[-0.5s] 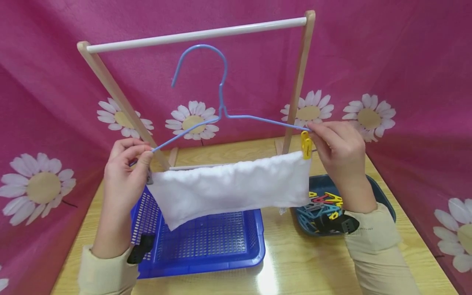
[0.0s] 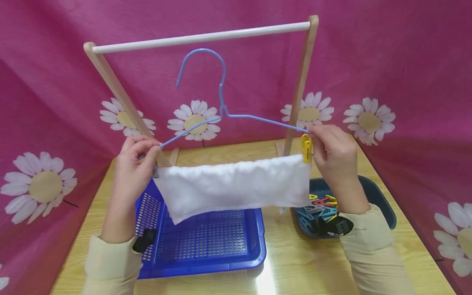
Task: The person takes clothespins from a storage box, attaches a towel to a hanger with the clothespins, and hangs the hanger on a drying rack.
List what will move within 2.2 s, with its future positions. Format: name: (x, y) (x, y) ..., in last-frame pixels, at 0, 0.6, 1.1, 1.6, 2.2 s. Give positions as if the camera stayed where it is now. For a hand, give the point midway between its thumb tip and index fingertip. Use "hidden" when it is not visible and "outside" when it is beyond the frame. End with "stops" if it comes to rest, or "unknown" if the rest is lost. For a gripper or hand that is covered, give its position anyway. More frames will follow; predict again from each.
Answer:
blue wire hanger: (223, 116) (230, 93) (235, 84) (244, 73) (246, 69)
white towel: (232, 186) (234, 162) (234, 155) (239, 144) (241, 133)
yellow clothespin: (306, 148) (305, 140) (306, 134) (307, 130) (295, 128)
gray clothespin: (156, 171) (161, 126) (164, 117) (176, 97) (192, 82)
left hand: (166, 146) (153, 146) (137, 215) unknown
right hand: (308, 131) (309, 124) (312, 117) (314, 113) (304, 114)

